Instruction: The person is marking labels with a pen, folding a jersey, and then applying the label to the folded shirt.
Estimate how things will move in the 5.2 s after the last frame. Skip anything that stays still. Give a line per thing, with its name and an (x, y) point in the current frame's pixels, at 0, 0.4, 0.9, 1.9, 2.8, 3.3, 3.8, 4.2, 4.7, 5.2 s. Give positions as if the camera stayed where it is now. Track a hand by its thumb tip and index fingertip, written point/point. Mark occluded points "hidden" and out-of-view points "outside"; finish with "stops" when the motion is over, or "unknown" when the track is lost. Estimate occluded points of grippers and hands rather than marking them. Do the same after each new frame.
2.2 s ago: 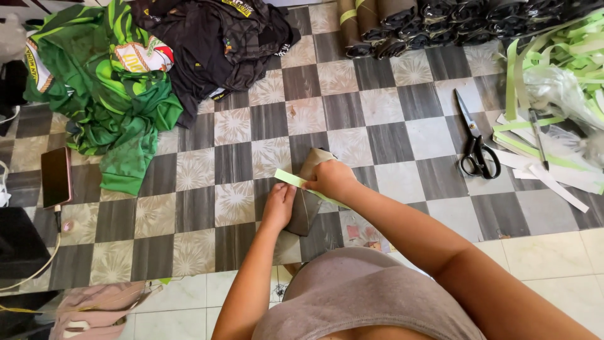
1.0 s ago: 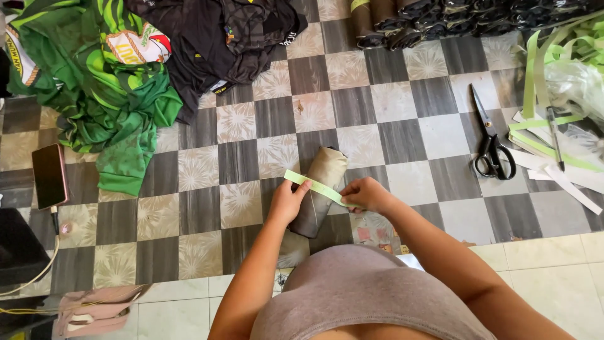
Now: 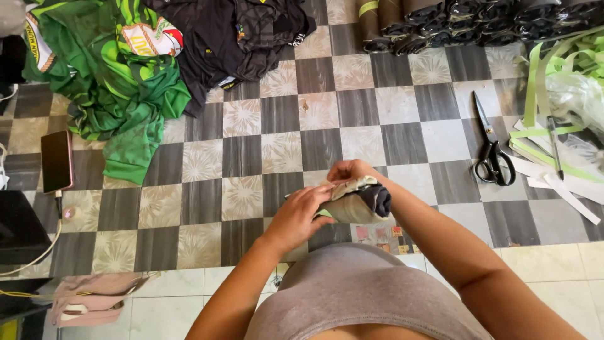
rolled olive and black jersey: (351, 202) (323, 207) (322, 204) (321, 207) (322, 208) (320, 208) (330, 200) (335, 200) (335, 198) (331, 197)
light green label strip: (324, 213) (327, 206) (330, 196) (331, 209) (331, 210) (327, 212) (322, 210) stops
white paper strip: (571, 198) (571, 198) (571, 198) (571, 198) (571, 198) (571, 198) (571, 198) (571, 198) (542, 192) (540, 196)
left hand: (336, 222)/(329, 197) (334, 218)/(333, 201) (333, 216)/(330, 203) (330, 224)/(326, 205) (334, 227)/(328, 201) (325, 214)/(323, 205) (318, 209)/(317, 206) (318, 208)/(320, 205) stops
right hand: (330, 188)/(329, 177) (337, 202)/(328, 196) (330, 217)/(330, 201) (335, 206)/(337, 205) (334, 209)/(336, 206) (326, 209)/(328, 202) (357, 195)/(354, 190) (569, 194)/(571, 186) (549, 205)/(553, 199) (544, 200)/(548, 202)

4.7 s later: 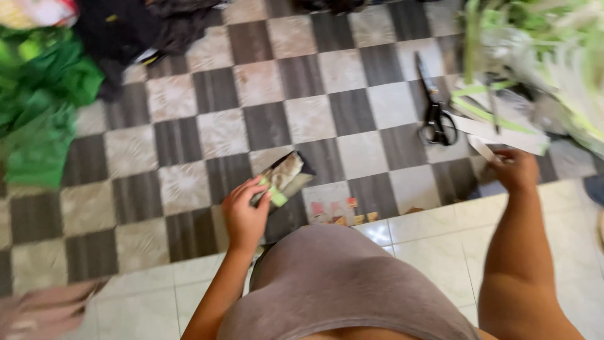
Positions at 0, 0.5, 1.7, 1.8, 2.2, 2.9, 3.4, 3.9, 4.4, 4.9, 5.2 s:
rolled olive and black jersey: (280, 182) (276, 181) (112, 232) (122, 231) (112, 244) (123, 235) (117, 230) (130, 225) (129, 224) (120, 229) (123, 231)
light green label strip: (275, 195) (271, 193) (110, 240) (123, 239) (114, 250) (124, 245) (123, 244) (130, 238) (135, 240) (122, 241) (124, 241)
left hand: (268, 193)/(265, 190) (265, 192)/(263, 187) (117, 225)/(119, 217) (126, 224)/(129, 216) (110, 242)/(114, 236) (122, 244)/(112, 238) (122, 246)/(109, 242) (123, 248)/(93, 235) (123, 250)/(96, 244) (126, 248)/(106, 243) (126, 247)/(107, 244)
right hand: (489, 162)/(493, 156) (485, 159)/(489, 160) (63, 326)/(66, 324) (42, 321)/(47, 313) outside/(10, 309) (122, 311)/(120, 304) (125, 236)/(133, 242) (144, 227)/(153, 234) (149, 225)/(157, 230) (134, 240)/(139, 244) (141, 240)/(144, 242)

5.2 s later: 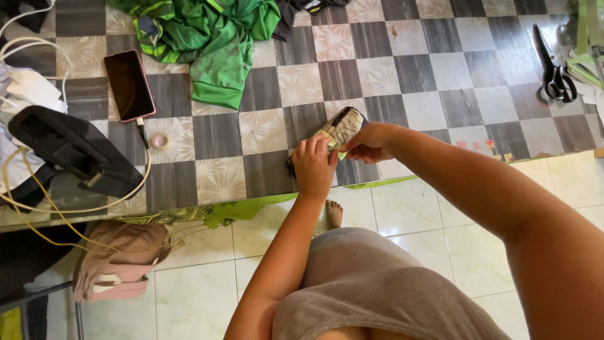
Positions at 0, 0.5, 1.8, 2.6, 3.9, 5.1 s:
rolled olive and black jersey: (335, 136) (335, 133) (329, 119) (243, 119) (231, 122) (438, 61)
light green label strip: (333, 146) (335, 142) (324, 127) (240, 127) (227, 124) (437, 67)
left hand: (336, 151)/(329, 143) (334, 150)/(327, 141) (318, 134)/(310, 126) (261, 132)/(251, 123) (243, 140)/(248, 126) (388, 95)/(387, 93)
right hand: (347, 147)/(345, 150) (361, 157)/(357, 159) (323, 134)/(334, 134) (289, 218)/(291, 214) (259, 135)/(266, 147) (420, 96)/(414, 69)

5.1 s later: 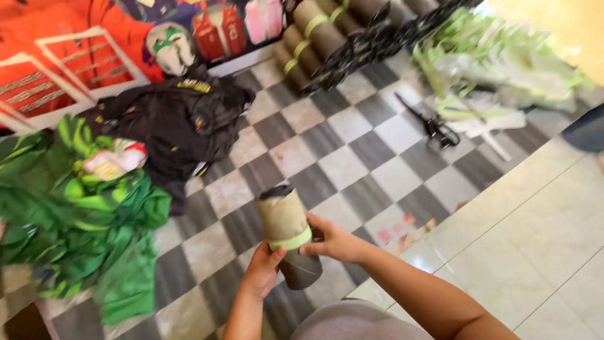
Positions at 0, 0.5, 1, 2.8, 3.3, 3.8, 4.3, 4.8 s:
rolled olive and black jersey: (289, 236) (369, 71) outside outside outside hidden hidden hidden
light green label strip: (291, 242) (371, 70) outside outside outside hidden hidden hidden
black and beige printed jersey: (175, 127) (175, 127) (175, 127) (242, 140) (259, 158) (271, 172) (284, 165) (296, 169)
small clear tape roll: outside outside outside outside outside outside outside (185, 311)
left hand: (281, 248)/(287, 233) (336, 144)/(312, 131) (271, 196)/(255, 187) (351, 191)/(366, 197) unknown
right hand: (301, 251)/(290, 219) (378, 121)/(383, 107) outside (355, 207)/(357, 178) unknown

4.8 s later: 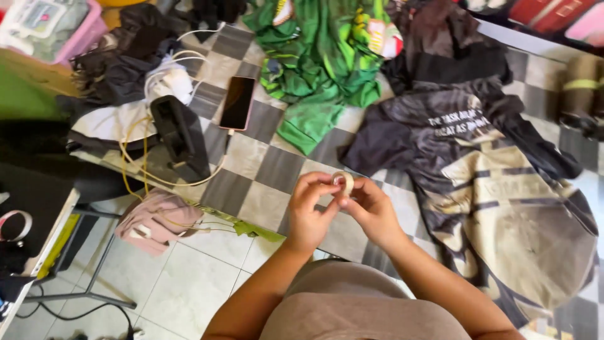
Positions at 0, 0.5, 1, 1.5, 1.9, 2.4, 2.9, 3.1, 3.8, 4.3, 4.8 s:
small clear tape roll: (343, 183) (349, 206) (293, 212) (195, 188) (186, 155) (191, 157) hidden hidden hidden hidden hidden
left hand: (345, 193)/(339, 188) (351, 219)/(345, 209) (252, 208)/(250, 209) (163, 187)/(164, 186) (161, 146)/(162, 147) (166, 147)/(168, 149) (144, 144)/(142, 147) (182, 198)/(181, 198) (247, 240)/(247, 235) (271, 229)/(266, 226) (248, 205)/(247, 196)
right hand: (339, 202)/(342, 188) (343, 228)/(348, 219) (261, 235)/(271, 231) (186, 207)/(188, 203) (174, 169)/(178, 173) (178, 168)/(183, 170) (214, 184)/(214, 184) (262, 198)/(265, 199) (247, 252)/(259, 249) (267, 239)/(275, 245) (267, 266)/(275, 269)

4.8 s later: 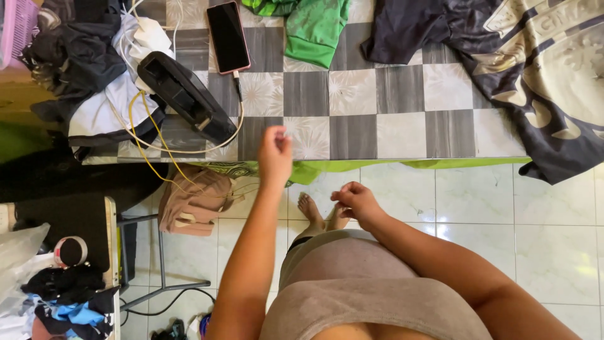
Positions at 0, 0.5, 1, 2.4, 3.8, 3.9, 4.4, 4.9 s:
left hand: (292, 140)/(287, 131) (257, 165)/(254, 158) (250, 163)/(252, 162) (241, 179)/(245, 170) (255, 166)/(257, 165) (254, 167)/(255, 167) stops
right hand: (334, 193)/(342, 193) (355, 198)/(361, 200) (300, 191)/(307, 191) (265, 167)/(271, 171) (263, 167)/(274, 167) (262, 168)/(272, 169) (262, 169)/(270, 171) (264, 166)/(272, 166)

